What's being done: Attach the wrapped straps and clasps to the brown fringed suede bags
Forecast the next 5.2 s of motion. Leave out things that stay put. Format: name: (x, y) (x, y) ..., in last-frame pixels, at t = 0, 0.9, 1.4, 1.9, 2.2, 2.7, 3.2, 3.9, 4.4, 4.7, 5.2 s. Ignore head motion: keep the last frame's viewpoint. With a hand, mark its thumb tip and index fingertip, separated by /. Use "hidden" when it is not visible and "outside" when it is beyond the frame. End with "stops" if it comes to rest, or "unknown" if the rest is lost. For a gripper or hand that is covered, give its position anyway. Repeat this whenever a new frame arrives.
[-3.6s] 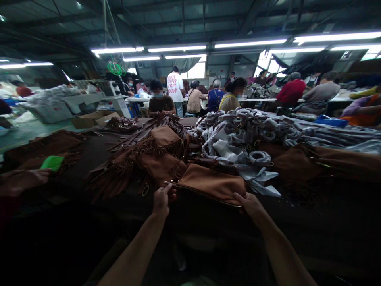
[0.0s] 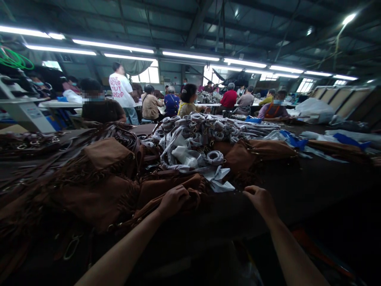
right hand: (245, 191)/(245, 190) (264, 200)/(261, 196) (282, 216)/(280, 210) (232, 197)/(229, 196) (229, 195)/(229, 194) (209, 182)/(208, 182) (210, 182)/(208, 181) (193, 207)/(197, 217) (195, 208)/(197, 218) (195, 209)/(197, 220) (194, 206)/(195, 216)

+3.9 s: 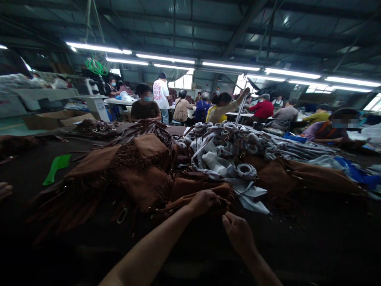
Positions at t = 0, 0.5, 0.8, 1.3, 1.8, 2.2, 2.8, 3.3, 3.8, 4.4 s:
coiled white-wrapped strap: (246, 171) (246, 171) (246, 171) (246, 171) (246, 171) (246, 171) (246, 171) (246, 171) (246, 171) (234, 144)
left hand: (218, 201)/(220, 202) (218, 200)/(220, 202) (218, 201)/(220, 202) (217, 201)/(219, 202) (218, 199)/(218, 199) (215, 194)/(215, 195) (211, 188)/(210, 190) (204, 177)/(204, 178) (230, 171)/(230, 171) (243, 149)/(234, 149)
right hand: (223, 215)/(226, 227) (225, 217)/(226, 228) (225, 218)/(227, 229) (224, 214)/(224, 225) (221, 214)/(222, 224) (221, 210)/(215, 202) (212, 191)/(211, 192) (216, 191)/(215, 190) stops

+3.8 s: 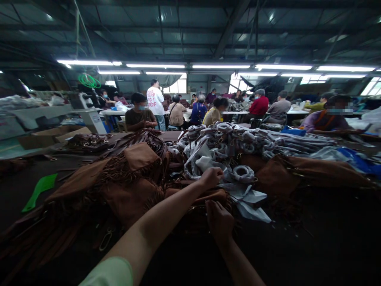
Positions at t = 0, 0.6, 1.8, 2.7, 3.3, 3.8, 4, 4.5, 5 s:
brown fringed suede bag: (196, 203) (196, 206) (192, 213) (198, 209) (197, 207) (198, 212) stops
coiled white-wrapped strap: (243, 173) (226, 147) (185, 193) (174, 196) (173, 196) (176, 198) stops
left hand: (224, 176)/(224, 177) (234, 152)/(224, 152) (195, 215)/(202, 209) (203, 201)/(206, 200) (206, 199)/(207, 201) (209, 194)/(208, 196) (212, 195)/(211, 198) (211, 201)/(212, 200) (209, 203)/(212, 202)
right hand: (209, 204)/(207, 203) (209, 204)/(207, 202) (208, 205)/(208, 201) (208, 202)/(207, 203) (208, 201)/(207, 204) (216, 202)/(211, 204) (216, 193)/(216, 189) (223, 184)/(226, 182) (223, 184)/(225, 182)

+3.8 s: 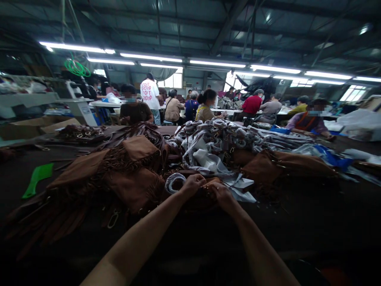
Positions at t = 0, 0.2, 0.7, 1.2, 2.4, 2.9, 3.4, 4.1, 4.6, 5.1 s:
brown fringed suede bag: (196, 195) (196, 196) (196, 194) (197, 195) (192, 195) (191, 196) (184, 198) (193, 191) (197, 190) (195, 195)
coiled white-wrapped strap: (176, 184) (178, 183) (178, 184) (178, 184) (178, 183) (178, 183) (179, 183) (190, 233) (188, 211) hidden
left hand: (207, 179)/(205, 182) (209, 180)/(208, 183) (208, 186)/(208, 185) (206, 187)/(209, 187) (206, 190)/(205, 186) (207, 190)/(202, 187) (175, 180)/(175, 175) (188, 192)/(190, 192) (191, 184)/(193, 184) (178, 192)/(178, 186)
right hand: (212, 186)/(207, 188) (213, 178)/(213, 175) (219, 170)/(221, 170) (219, 171)/(220, 170) (205, 188)/(205, 189) (206, 190)/(203, 192) (202, 189)/(203, 180) (205, 223)/(192, 219) (202, 211)/(190, 200) (201, 202)/(201, 198)

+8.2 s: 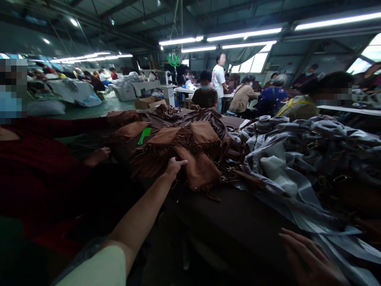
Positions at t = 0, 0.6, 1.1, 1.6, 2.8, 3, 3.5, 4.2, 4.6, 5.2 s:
brown fringed suede bag: (199, 168) (239, 206) (254, 210) (250, 209) (245, 195) (244, 194) (245, 196) (251, 203) (256, 200) (251, 198)
left hand: (188, 160)/(184, 160) (247, 224)/(243, 218) (233, 209)/(219, 213) (221, 207)/(215, 188) unknown
right hand: (286, 248)/(281, 235) (267, 238)/(263, 239) (295, 247)/(290, 241) (289, 241)/(293, 231) (285, 231)/(274, 219) (286, 231)/(276, 220) (288, 235)/(277, 225) (277, 226)/(273, 224) (351, 276)/(341, 265) outside

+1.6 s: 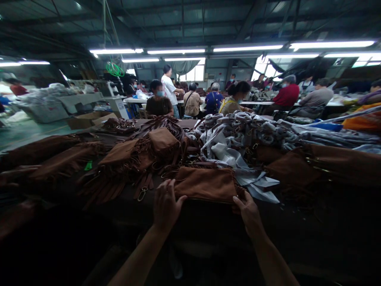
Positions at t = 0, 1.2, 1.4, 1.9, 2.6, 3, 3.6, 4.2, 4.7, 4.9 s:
brown fringed suede bag: (204, 184) (203, 177) (202, 177) (202, 178) (203, 180) (206, 177) (204, 178) stops
right hand: (233, 195)/(236, 189) (232, 191)/(226, 187) (233, 191)/(227, 187) (234, 193)/(228, 190) (227, 190)/(225, 190) (261, 197)/(258, 195) (291, 203)/(290, 202) (325, 210)/(320, 212) (340, 215)/(336, 220) (285, 200)/(282, 201)

